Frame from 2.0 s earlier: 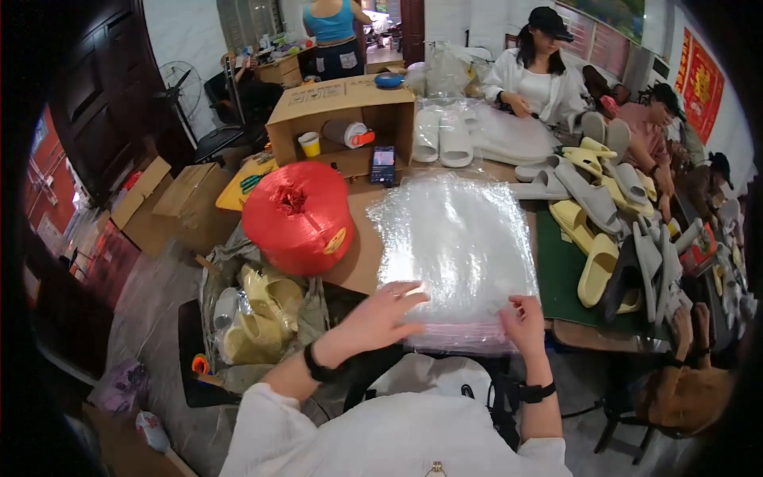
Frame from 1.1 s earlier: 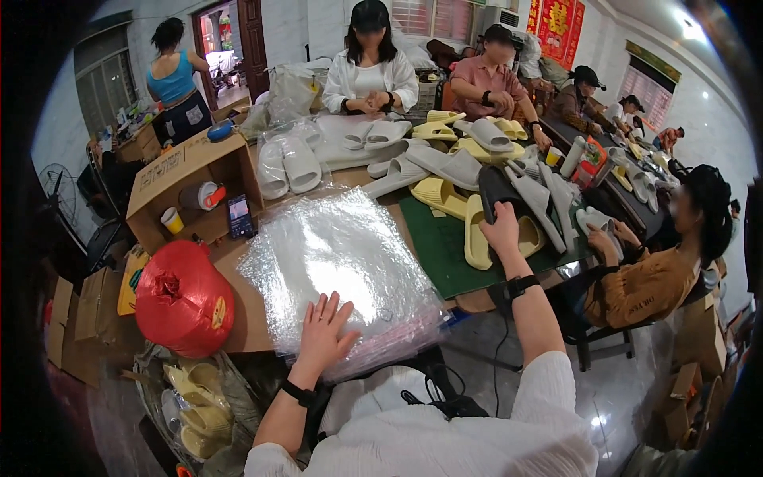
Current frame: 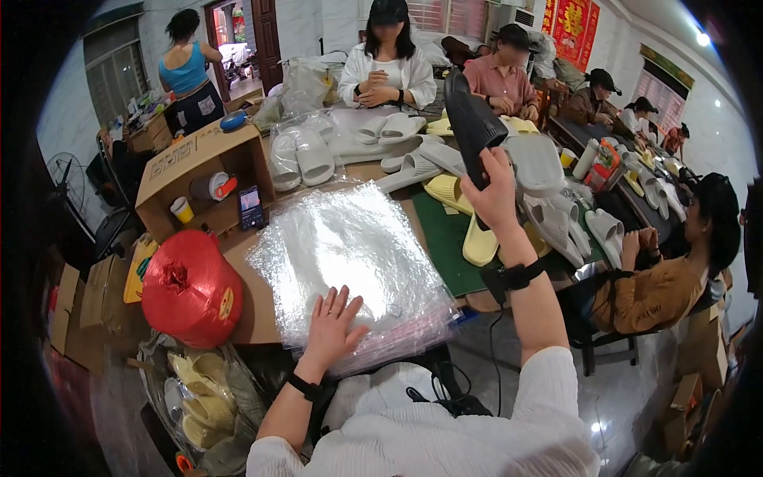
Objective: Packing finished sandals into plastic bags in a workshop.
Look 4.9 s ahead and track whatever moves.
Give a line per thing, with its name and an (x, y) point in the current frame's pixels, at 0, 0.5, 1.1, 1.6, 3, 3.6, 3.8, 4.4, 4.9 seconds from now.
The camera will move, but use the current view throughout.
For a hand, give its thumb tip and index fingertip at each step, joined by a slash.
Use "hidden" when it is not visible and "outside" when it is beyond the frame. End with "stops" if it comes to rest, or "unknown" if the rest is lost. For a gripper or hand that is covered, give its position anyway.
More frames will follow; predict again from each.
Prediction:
black sandal pair: (473, 129) (370, 238) (378, 265) (395, 264) (485, 312) (482, 318) (482, 318) (490, 316) (437, 337)
left hand: (365, 328)/(358, 299) (366, 328)/(359, 299) (369, 327)/(358, 308) (372, 326)/(363, 298) (375, 350)/(372, 313) (365, 321)/(363, 305) (373, 341)/(364, 307) (358, 319)/(363, 311) (358, 311)/(357, 311)
right hand: (466, 178)/(477, 154) (390, 282)/(381, 255) (387, 269)/(400, 243) (412, 257)/(423, 251) (493, 323)/(500, 310) (487, 326)/(497, 311) (487, 326)/(494, 311) (497, 323)/(503, 309) (458, 340)/(460, 313)

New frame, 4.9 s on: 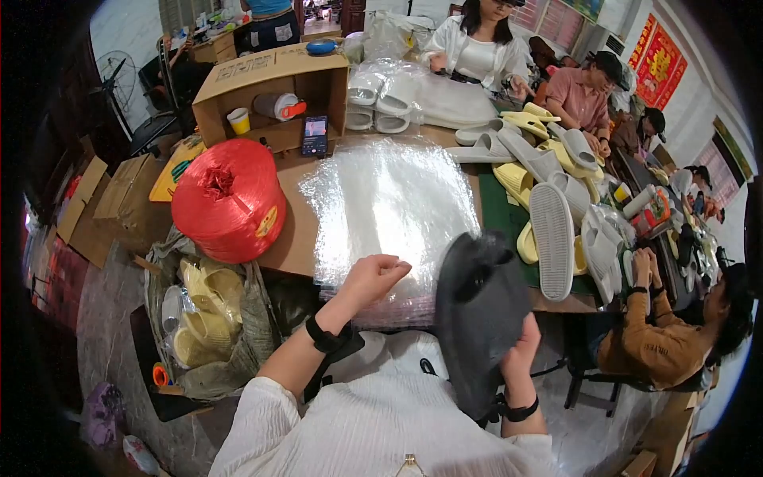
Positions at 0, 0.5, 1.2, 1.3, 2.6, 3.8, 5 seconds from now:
black sandal pair: (480, 316) (463, 315) (459, 284) (459, 285) (397, 226) (414, 234) (370, 207)
clear plastic bag: (403, 233) (402, 232) (397, 214) (397, 215) (397, 233) (411, 234) (371, 213)
left hand: (404, 267)/(400, 267) (410, 259)/(417, 253) (421, 247)/(434, 226) (420, 248)/(433, 227) (345, 266)/(337, 275) (351, 280)/(350, 283) (347, 297)/(348, 272)
right hand: (494, 326)/(505, 300) (480, 318)/(486, 306) (447, 285)/(460, 281) (448, 283)/(462, 280) (448, 341)/(442, 325) (492, 266)/(489, 265) (421, 317)/(440, 285)

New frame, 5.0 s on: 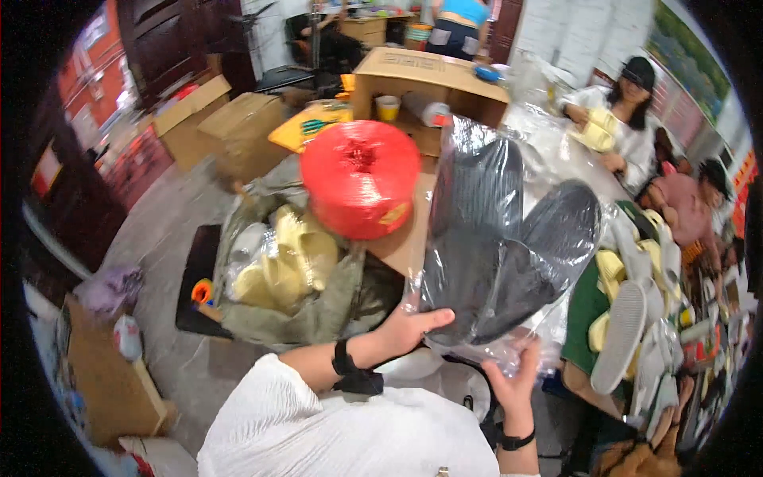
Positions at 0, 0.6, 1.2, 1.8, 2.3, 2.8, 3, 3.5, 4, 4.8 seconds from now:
black sandal pair: (501, 244) (246, 246) (274, 223) (278, 220) hidden hidden hidden hidden hidden hidden
clear plastic bag: (501, 250) (243, 246) (271, 223) (278, 220) hidden hidden hidden hidden hidden hidden
light grey sandal pair: (622, 328) (622, 328) (622, 328) (622, 328) (623, 322) (639, 279) (605, 252) (521, 277) (518, 277) (533, 297)
left hand: (445, 314)/(454, 292) (238, 258)/(238, 258) (283, 213)/(289, 216) (314, 250)/(290, 246) (484, 323)/(502, 293) unknown
right hand: (493, 358)/(522, 337) (537, 334)/(545, 329) (531, 332)/(537, 331) (514, 337)/(522, 331) (597, 349)/(611, 348) (634, 330)/(647, 316) (611, 317)/(621, 295) (536, 333)/(532, 308) (528, 284)/(543, 263) (539, 302)/(546, 308)

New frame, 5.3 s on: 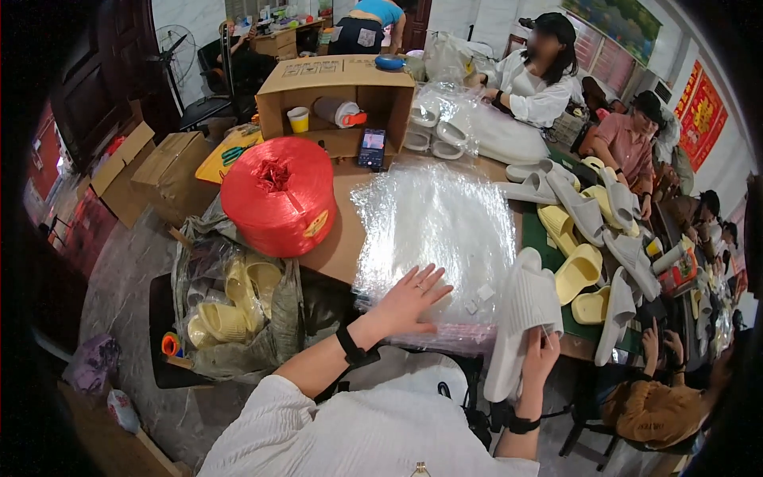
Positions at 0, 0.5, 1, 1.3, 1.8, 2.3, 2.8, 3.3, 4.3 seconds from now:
light grey sandal pair: (526, 316) (528, 330) (523, 334) (476, 347) (480, 341) (475, 296) (458, 253) stops
clear plastic bag: (439, 253) (438, 256) (439, 257) (441, 251) (443, 252) (455, 261) (454, 262) (455, 264) (450, 254)
left hand: (436, 325)/(448, 284) (440, 307)/(447, 291) (442, 291)/(445, 285) (440, 287)/(444, 283) (452, 284)/(460, 274) (468, 317)/(484, 304) (415, 304)/(422, 267) (399, 306)/(399, 268) (383, 302)/(387, 268)
right hand: (534, 326)/(534, 326) (539, 343)/(542, 334) (533, 345)/(535, 331) (495, 355)/(493, 339) (496, 348)/(502, 342) (479, 311)/(488, 310) (466, 323)/(468, 312) (428, 343)/(428, 323) (474, 330)/(476, 327)

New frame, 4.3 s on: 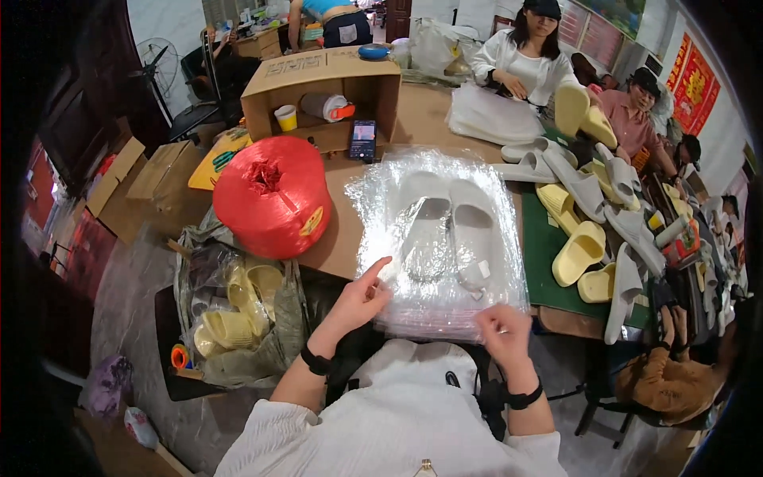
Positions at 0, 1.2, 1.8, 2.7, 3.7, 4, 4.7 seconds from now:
light grey sandal pair: (448, 233) (443, 247) (444, 248) (443, 253) (427, 250) (210, 225) (217, 298)
clear plastic bag: (451, 241) (444, 244) (445, 245) (443, 248) (439, 244) (218, 224) (223, 298)
left hand: (386, 295)/(388, 260) (381, 284)/(374, 291) (392, 276)/(387, 255) (418, 280)/(414, 277) (403, 306)/(407, 285) (239, 296)/(227, 281) (265, 299)/(269, 298)
right hand: (481, 317)/(483, 314) (506, 284)/(506, 287) (496, 283)/(505, 283) (496, 284)/(504, 281) (467, 313)/(470, 295) (494, 288)/(494, 280) (483, 287)/(485, 285)

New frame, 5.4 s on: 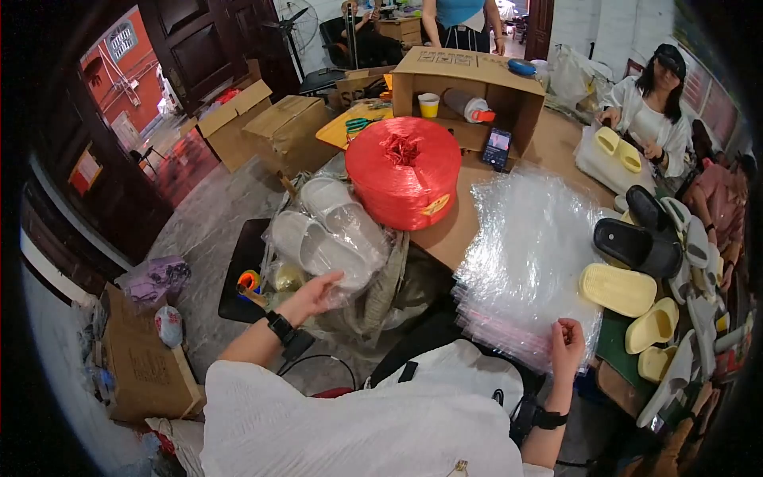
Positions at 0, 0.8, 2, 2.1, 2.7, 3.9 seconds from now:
light grey sandal pair: (328, 236) (317, 244) (339, 255) stops
clear plastic bag: (328, 238) (317, 246) (339, 255) stops
black sandal pair: (640, 236) (640, 236) (636, 218) (636, 215) (542, 242) (536, 239)
left hand: (340, 274)/(350, 275) (361, 299)/(366, 275) (509, 325)/(527, 293) (510, 324)/(527, 292) (516, 323)/(521, 298) (514, 323)/(522, 296)
right hand: (557, 325)/(559, 324) (554, 327)/(556, 325) (648, 233)/(679, 227) (649, 228)/(680, 220) (584, 245)/(606, 205) (537, 272)/(573, 241)

